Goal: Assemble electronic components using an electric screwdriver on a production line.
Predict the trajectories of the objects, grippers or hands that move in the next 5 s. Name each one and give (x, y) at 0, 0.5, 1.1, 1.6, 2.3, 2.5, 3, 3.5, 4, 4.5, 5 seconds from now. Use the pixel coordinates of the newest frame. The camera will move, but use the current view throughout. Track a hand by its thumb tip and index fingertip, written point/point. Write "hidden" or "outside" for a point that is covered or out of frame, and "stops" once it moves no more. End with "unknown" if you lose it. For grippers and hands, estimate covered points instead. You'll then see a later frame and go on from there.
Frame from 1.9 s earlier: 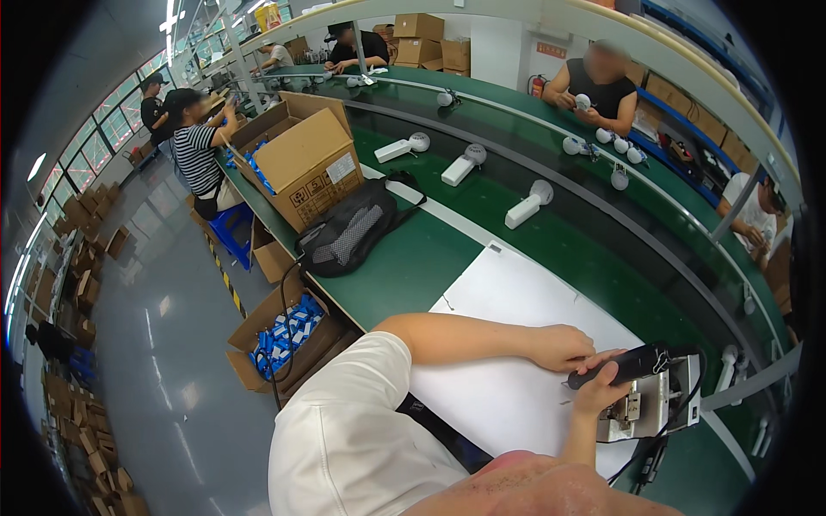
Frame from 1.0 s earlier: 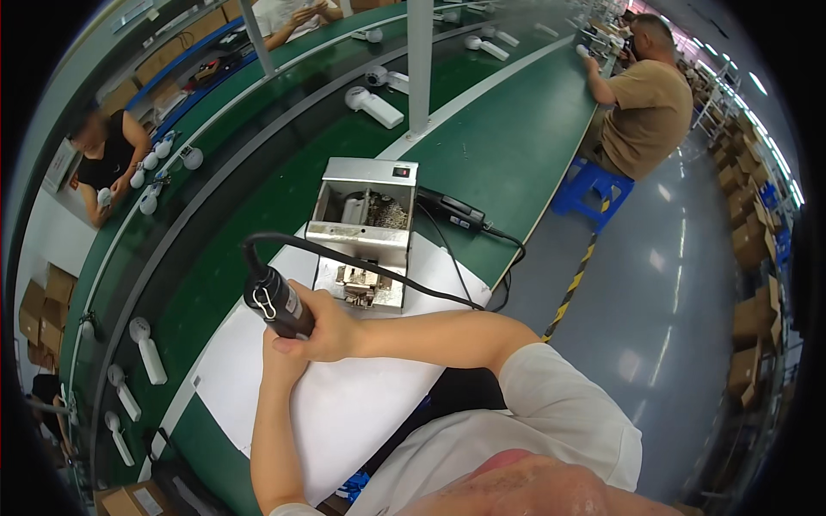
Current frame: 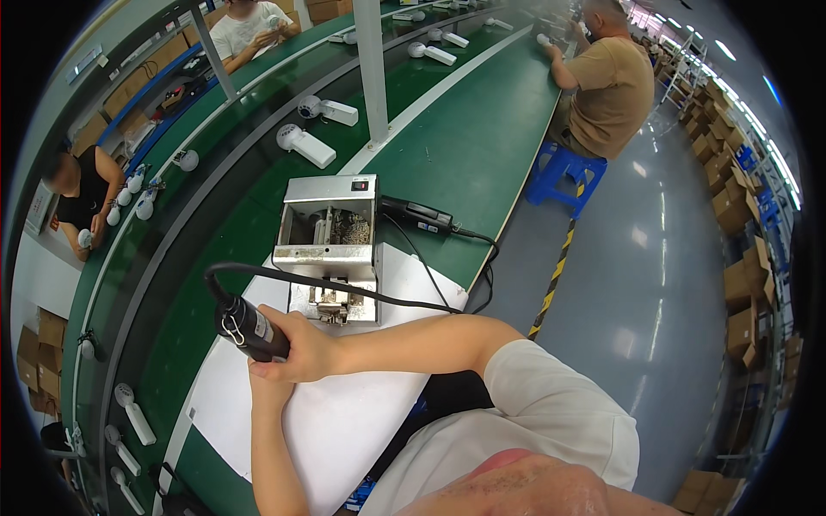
black electric screwdriver: (252, 330) (253, 330) (253, 331) (253, 331) (252, 330) (251, 330) (257, 322) (272, 313) (276, 312) (254, 334) (288, 315)
white handheld fan: (305, 144) (305, 144) (305, 144) (305, 144) (305, 144) (305, 144) (305, 144) (182, 268) (191, 265) (212, 362) (192, 374)

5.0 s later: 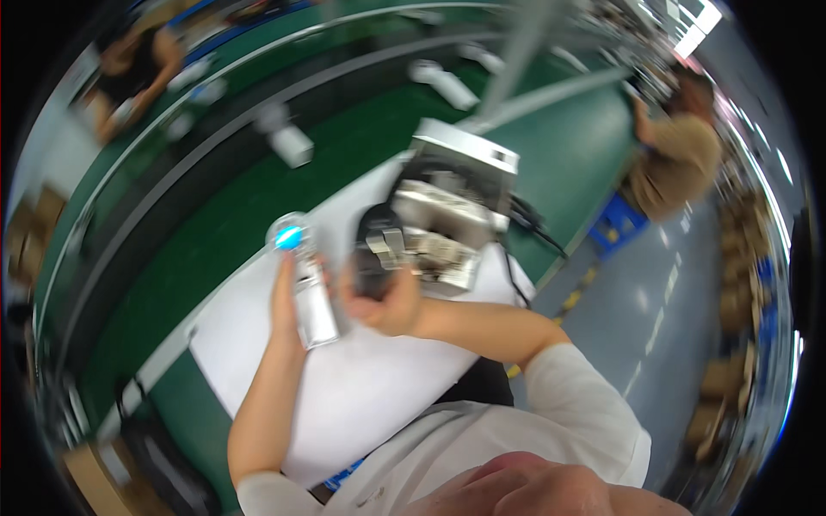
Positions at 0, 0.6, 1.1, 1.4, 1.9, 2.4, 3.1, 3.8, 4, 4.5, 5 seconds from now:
black electric screwdriver: (377, 252) (510, 220) (418, 267) (399, 245) (464, 246) (418, 270) (382, 242) (321, 272) (326, 249) (335, 265) (508, 219)
white handheld fan: (303, 276) (301, 328) (291, 345) (297, 338) (324, 325) (330, 322) (345, 316) (107, 344) stops
white handheld fan: (445, 84) (445, 84) (445, 84) (445, 84) (445, 84) (445, 84) (445, 84) (288, 157) (261, 155) (312, 278) (347, 307)
left hand: (288, 255)/(318, 257) (330, 275)/(348, 268) (332, 275)/(353, 270) (334, 273)/(353, 271) (338, 274)/(356, 270) (339, 274)/(355, 268) (341, 274)/(353, 270) (288, 162)/(279, 142) (272, 169)/(257, 151) (281, 264)/(294, 248) (350, 281)/(359, 269)
right hand: (341, 306)/(345, 271) (534, 230)/(463, 183) (470, 275)/(392, 243) (442, 248)/(371, 235) (483, 259)/(419, 218) (478, 274)/(385, 247) (390, 276)/(347, 254) (316, 313)/(318, 261) (313, 300)/(318, 255) (321, 311)/(322, 263) (517, 216)/(468, 174)

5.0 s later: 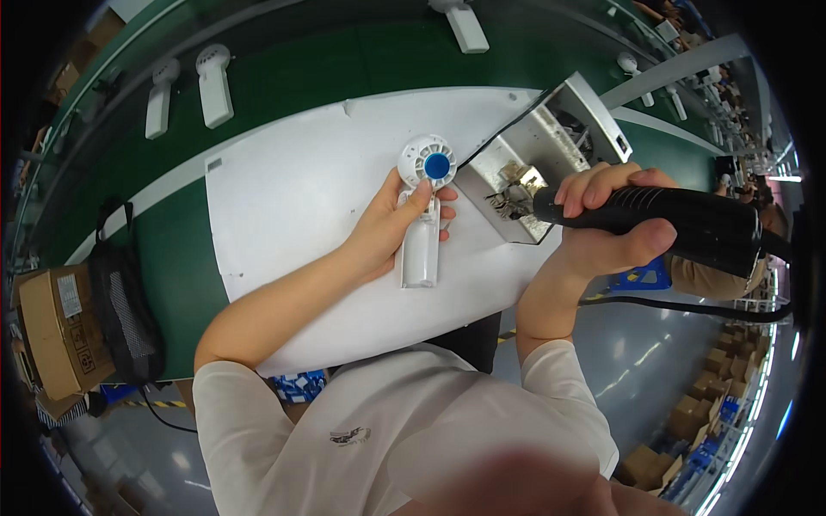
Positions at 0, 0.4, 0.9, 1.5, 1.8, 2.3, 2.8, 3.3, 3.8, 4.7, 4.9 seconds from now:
black electric screwdriver: (652, 219) (575, 213) (527, 170) (616, 189) (543, 203) (509, 158) (586, 233) (558, 204) (643, 226) (520, 172) (516, 166)
white handheld fan: (423, 208) (406, 209) (405, 210) (418, 205) (412, 210) (410, 215) (229, 44) (192, 100) stops
white handheld fan: (462, 23) (462, 23) (462, 23) (462, 23) (462, 23) (462, 23) (462, 23) (269, 49) (418, 204) (419, 214) (419, 213)
left hand: (426, 182)/(434, 174) (421, 172)/(436, 172) (419, 170)/(435, 170) (420, 172)/(439, 178) (417, 171)/(438, 177) (414, 170)/(435, 174) (254, 65)/(236, 31) (299, 43)/(270, 26) (417, 182)/(417, 171) (406, 171)/(426, 176) (407, 174)/(426, 177)
right hand: (668, 224)/(631, 157) (622, 237)/(575, 165) (572, 192)/(501, 143) (633, 210)/(611, 150) (585, 242)/(528, 164) (526, 179)/(460, 135) (585, 288)/(556, 187) (587, 232)/(536, 151) (671, 269)/(636, 157) (581, 198)/(500, 141) (565, 199)/(476, 145)

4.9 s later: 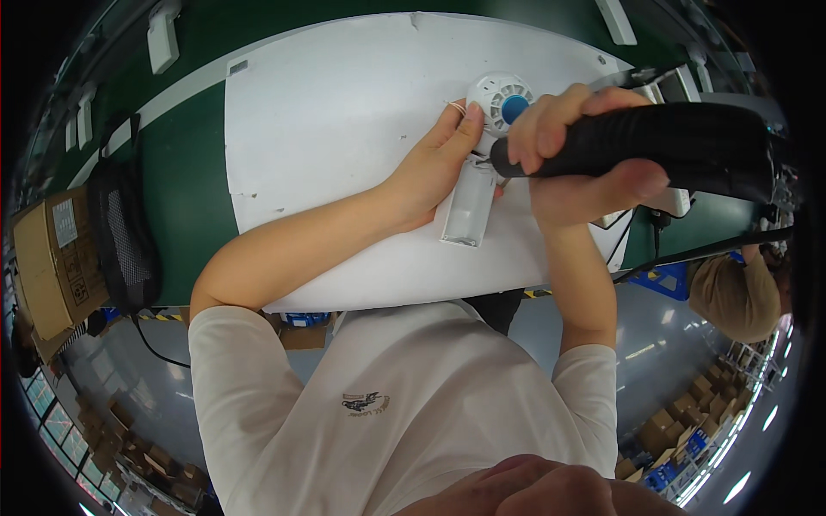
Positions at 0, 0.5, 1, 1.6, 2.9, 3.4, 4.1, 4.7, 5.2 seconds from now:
black electric screwdriver: (635, 146) (713, 218) (636, 173) (715, 218) (654, 212) (646, 197) (621, 161) (708, 235) (634, 166)
white handheld fan: (483, 159) (486, 158) (490, 161) (471, 123) (78, 117) stops
white handheld fan: (616, 19) (616, 19) (616, 19) (616, 19) (477, 168) (465, 164) (461, 160) (471, 166) (461, 172)
left hand: (475, 108)/(493, 117) (487, 111)/(500, 118) (486, 109)/(501, 118) (484, 74)/(483, 77) (478, 103)/(489, 107) (481, 109)/(491, 109) (478, 109)/(487, 110) (479, 110)/(497, 113) (482, 107)/(496, 114)
right hand: (679, 211)/(589, 101) (744, 297)/(722, 165) (682, 244)/(614, 118) (742, 290)/(710, 165) (707, 283)/(693, 169) (700, 257)/(675, 151) (680, 205)/(617, 107) (742, 321)/(732, 188) (691, 217)/(625, 110)

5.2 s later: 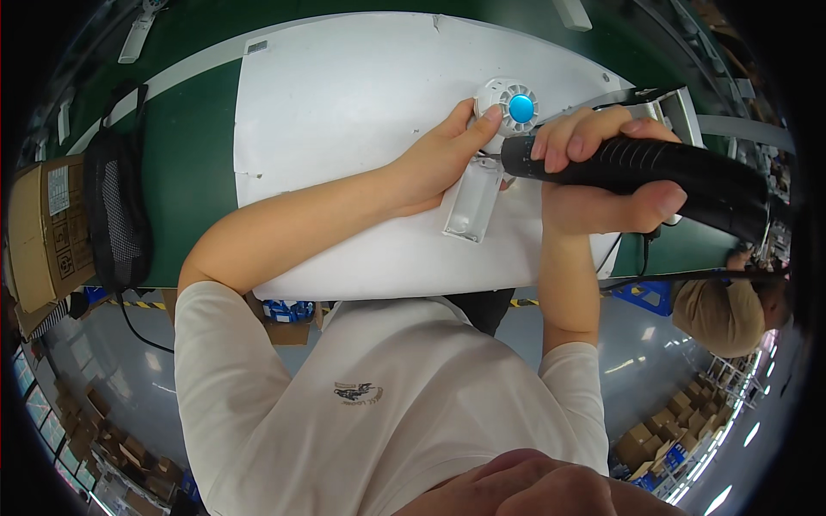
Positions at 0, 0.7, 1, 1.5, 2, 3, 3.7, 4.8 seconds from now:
black electric screwdriver: (639, 172) (700, 223) (720, 248) (702, 262) (666, 230) (659, 157) (599, 162) (569, 90)
white handheld fan: (488, 159) (494, 147) (299, 70) (100, 70) stops
white handheld fan: (572, 13) (572, 13) (572, 13) outside (497, 166) outside outside outside
left hand: (497, 109)/(507, 119) (499, 104)/(481, 82) outside outside (503, 125)/(498, 104) outside (521, 110)/(531, 114) (508, 105)/(524, 109)
right hand: (687, 221)/(635, 121) (726, 257)/(696, 163) (729, 260)/(711, 163) (722, 321)/(723, 226) (699, 296)/(686, 187) (639, 167)/(618, 137) (654, 155)/(595, 119) (581, 84)/(537, 91)

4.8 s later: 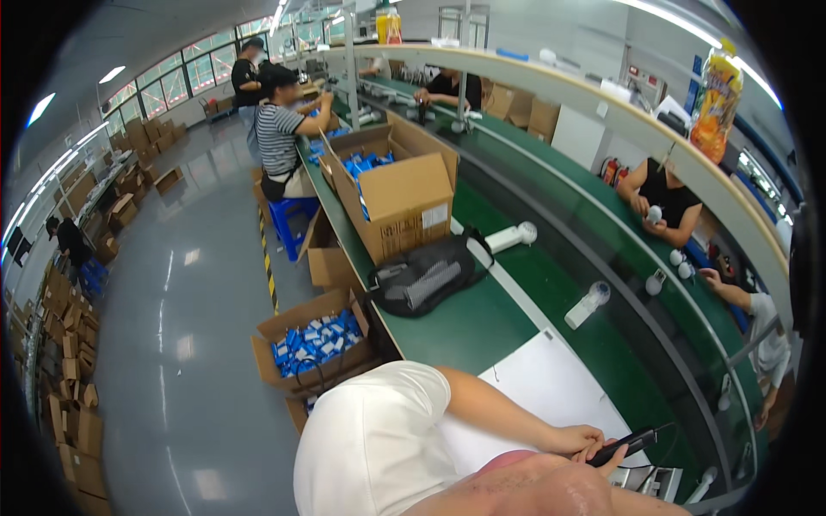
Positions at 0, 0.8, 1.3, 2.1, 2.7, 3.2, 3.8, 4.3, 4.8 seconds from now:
black electric screwdriver: (622, 448) (598, 456) (618, 469) (639, 482) (628, 500) (625, 495) (628, 500) (623, 474) (642, 512)
white handheld fan: (701, 486) (701, 486) (668, 446) (667, 437) (594, 453) (578, 452) (577, 456) (572, 455) (580, 456)
left hand: (590, 447)/(595, 453) (595, 442)/(594, 449) (660, 448)/(665, 445) (643, 410)/(646, 401) (585, 446)/(582, 452) (589, 446)/(586, 452) stops
right hand: (629, 446)/(609, 442) (623, 448)/(604, 445) (612, 463)/(605, 454) (621, 483)/(624, 476) outside/(640, 486) outside/(643, 481) outside/(650, 482) (633, 496)/(632, 460) outside/(661, 492)

